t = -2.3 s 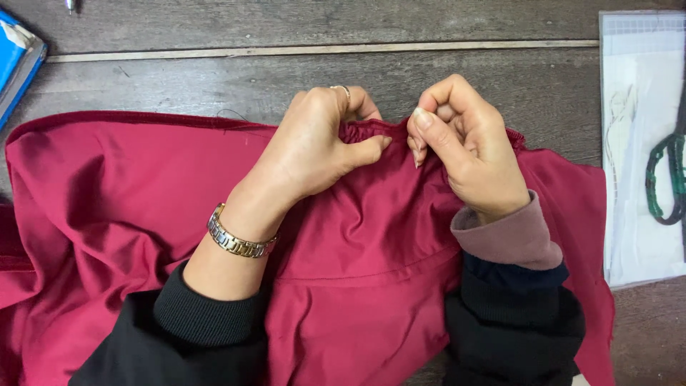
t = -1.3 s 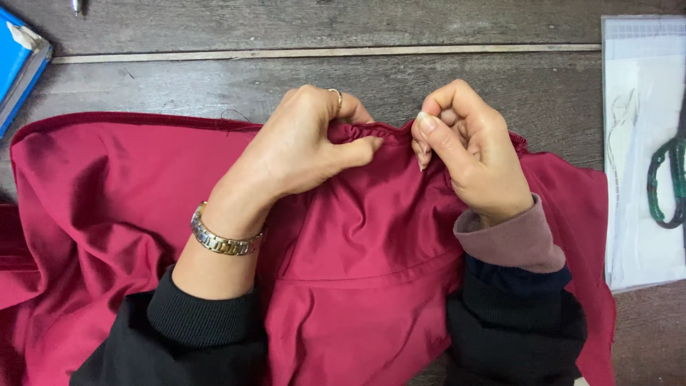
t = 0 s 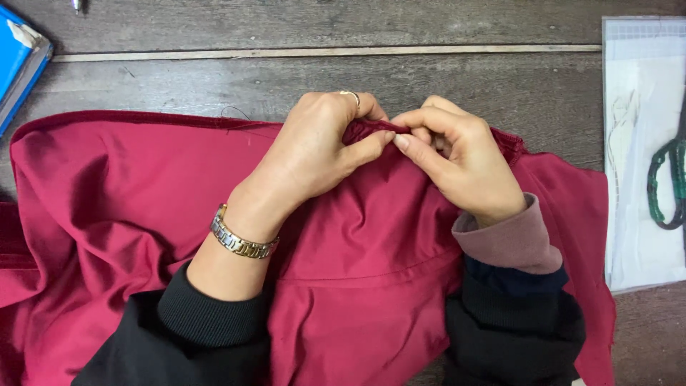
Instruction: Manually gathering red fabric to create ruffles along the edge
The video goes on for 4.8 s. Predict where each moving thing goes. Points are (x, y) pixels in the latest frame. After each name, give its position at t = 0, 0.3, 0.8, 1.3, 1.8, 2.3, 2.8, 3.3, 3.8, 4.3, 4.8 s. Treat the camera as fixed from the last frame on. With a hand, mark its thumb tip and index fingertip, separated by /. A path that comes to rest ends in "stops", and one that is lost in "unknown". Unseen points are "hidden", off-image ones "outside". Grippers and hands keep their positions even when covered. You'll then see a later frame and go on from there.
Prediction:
left hand: (385, 138)/(384, 133) (375, 138)/(371, 138) (340, 128)/(352, 128) (349, 129)/(354, 129) (368, 138)/(365, 140) (334, 119)/(341, 127) (376, 143)/(355, 144) (346, 141)/(338, 148) (348, 139)/(347, 135) (353, 138)/(352, 142) (315, 135)/(322, 137)
right hand: (397, 138)/(387, 129) (403, 130)/(399, 142) (407, 127)/(405, 144) (404, 129)/(392, 135) (397, 137)/(391, 142) (404, 132)/(399, 136) stops

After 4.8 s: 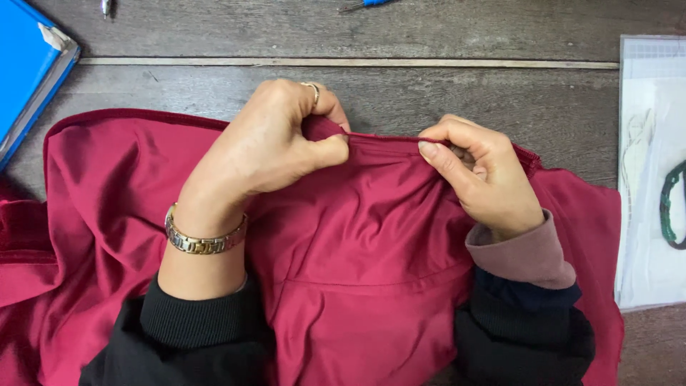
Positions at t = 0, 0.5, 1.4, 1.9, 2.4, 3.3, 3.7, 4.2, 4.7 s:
left hand: (334, 145)/(340, 147) (378, 146)/(367, 157) (334, 126)/(348, 87) (389, 143)/(388, 141) (358, 141)/(359, 145) (305, 134)/(309, 137) (358, 148)/(324, 155) (314, 133)/(311, 138) (306, 117)/(335, 91)

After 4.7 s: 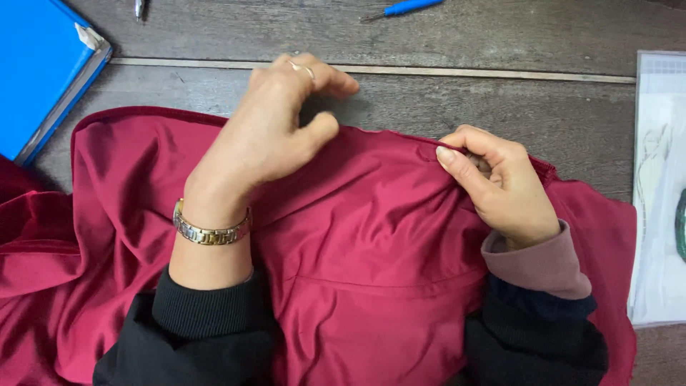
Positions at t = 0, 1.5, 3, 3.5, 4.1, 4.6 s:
red fabric garment: (339, 252) (320, 271) (350, 259) stops
left hand: (324, 121)/(354, 97) (145, 158)/(140, 163) (433, 155)/(433, 160) (430, 152)/(430, 157) (442, 164)/(444, 163) (432, 156)/(419, 158)
right hand: (439, 152)/(438, 165) (450, 158)/(449, 170) (435, 169)/(442, 150) (461, 168)/(460, 169) (473, 150)/(472, 162) (478, 147)/(477, 161)

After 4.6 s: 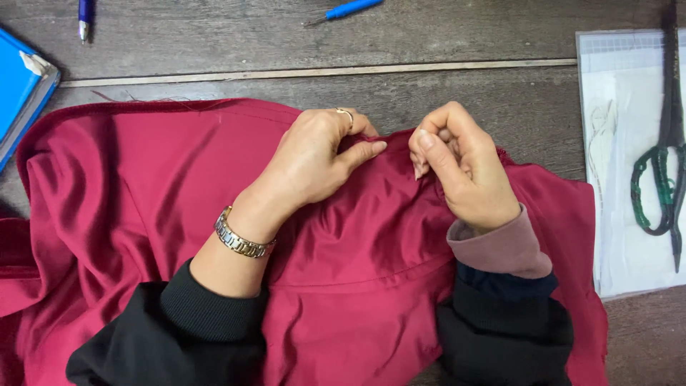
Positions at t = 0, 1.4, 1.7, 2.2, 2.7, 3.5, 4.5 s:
left hand: (383, 146)/(373, 150) (341, 151)/(344, 154) (361, 157)/(365, 156) (371, 162)/(371, 153) (342, 156)/(340, 159) (355, 151)/(359, 149) (375, 156)/(376, 155)
right hand: (421, 132)/(423, 146) (421, 131)/(425, 143) (419, 133)/(422, 146) (417, 137)/(421, 149) (423, 132)/(429, 146) (424, 131)/(427, 144) (389, 160)/(383, 158)

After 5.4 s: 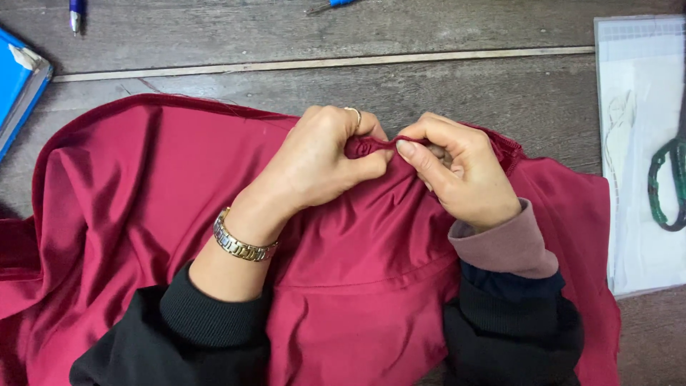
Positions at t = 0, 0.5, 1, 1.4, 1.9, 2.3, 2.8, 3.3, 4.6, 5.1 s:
left hand: (386, 156)/(382, 158) (341, 148)/(341, 153) (378, 146)/(374, 156) (340, 143)/(343, 147) (355, 151)/(348, 161) (331, 151)/(323, 154) (358, 147)/(359, 155) (318, 140)/(324, 147) (311, 145)/(337, 120) (319, 134)/(330, 140)
right hand: (401, 145)/(396, 152) (407, 140)/(404, 151) (400, 146)/(395, 146) (406, 141)/(405, 151) (408, 141)/(406, 151) (408, 141)/(407, 153) (409, 143)/(405, 151) (412, 142)/(410, 152) stops

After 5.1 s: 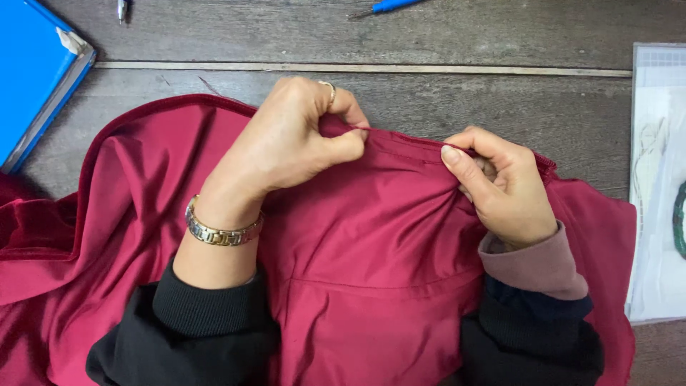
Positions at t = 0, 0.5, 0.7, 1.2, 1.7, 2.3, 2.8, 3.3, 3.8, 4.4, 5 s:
left hand: (355, 138)/(364, 144) (335, 138)/(337, 142) (334, 139)/(351, 139) (388, 151)/(378, 161) (326, 141)/(323, 146) (374, 152)/(373, 147) (341, 141)/(351, 149) (331, 148)/(312, 151) (344, 150)/(352, 144) (313, 144)/(317, 148) (329, 150)/(332, 161)

